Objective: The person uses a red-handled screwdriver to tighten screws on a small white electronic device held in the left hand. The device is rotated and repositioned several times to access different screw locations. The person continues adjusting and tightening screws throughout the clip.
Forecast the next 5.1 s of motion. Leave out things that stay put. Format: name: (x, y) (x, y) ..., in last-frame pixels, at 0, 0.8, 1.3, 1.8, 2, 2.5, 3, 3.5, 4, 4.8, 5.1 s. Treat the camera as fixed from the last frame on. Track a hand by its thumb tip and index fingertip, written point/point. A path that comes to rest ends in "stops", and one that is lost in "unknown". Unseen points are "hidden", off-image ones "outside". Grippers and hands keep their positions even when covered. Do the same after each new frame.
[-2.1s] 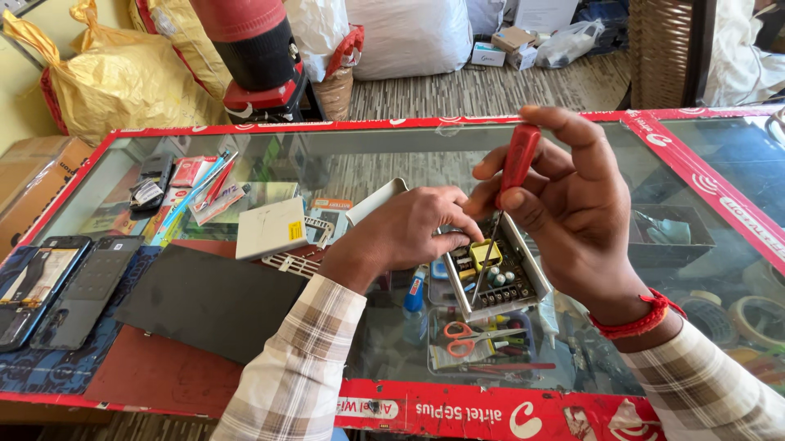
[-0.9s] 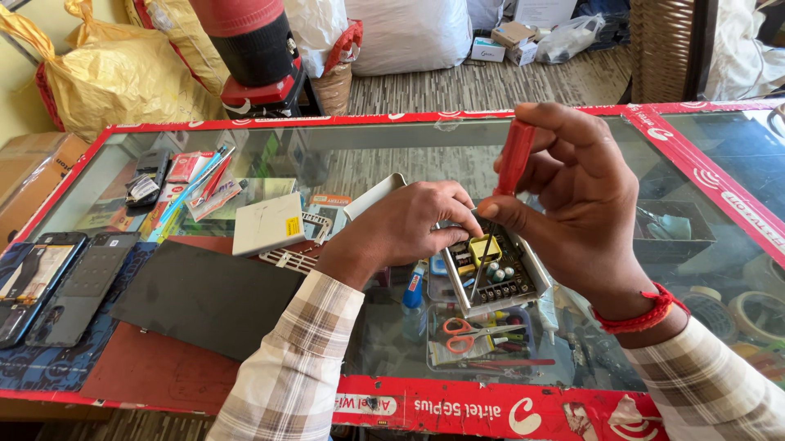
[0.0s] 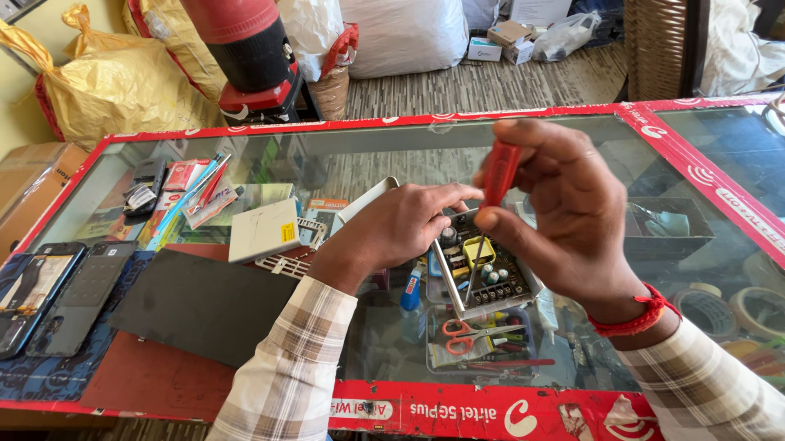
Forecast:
right hand: (485, 212)/(506, 126) (486, 207)/(498, 122) (496, 216)/(510, 129) (483, 211)/(513, 118) (483, 206)/(510, 111) (491, 208)/(514, 116) (494, 207)/(512, 111) (520, 187)/(506, 124) (499, 206)/(509, 133) (508, 194)/(514, 110) (490, 207)/(506, 121)

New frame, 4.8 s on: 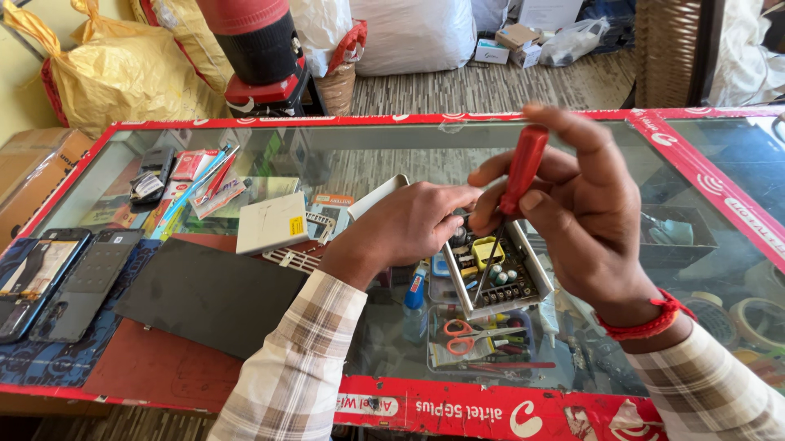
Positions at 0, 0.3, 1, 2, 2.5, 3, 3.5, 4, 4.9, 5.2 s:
red-handled screwdriver: (514, 195) (515, 195) (517, 189) (552, 169) (550, 169) (549, 171) (551, 168) (549, 167) (544, 186) (539, 189)
right hand: (528, 194)/(538, 110) (508, 206)/(528, 122) (521, 192)/(538, 102) (522, 167)/(584, 72) (521, 171)/(573, 83) (517, 174)/(564, 79) (521, 170)/(573, 81) (520, 169)/(573, 80) (549, 176)/(572, 97) (558, 191)/(570, 114)

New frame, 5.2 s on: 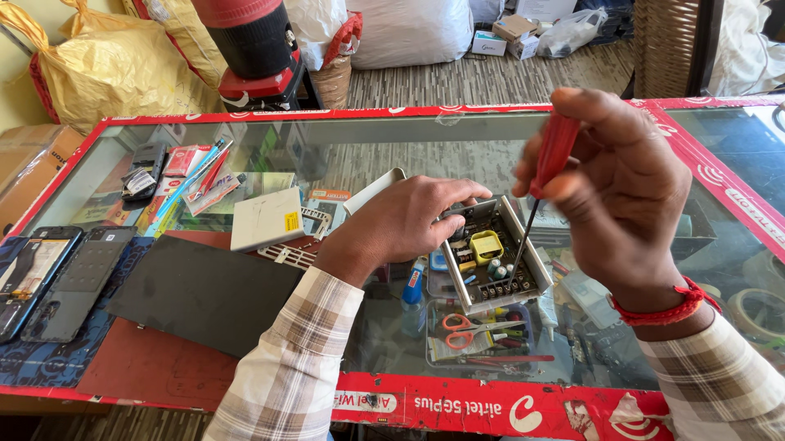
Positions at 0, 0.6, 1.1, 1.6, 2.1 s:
right hand: (561, 184)/(573, 105) (562, 174)/(572, 105) (542, 179)/(568, 100) (531, 176)/(569, 87) (558, 180)/(568, 110)

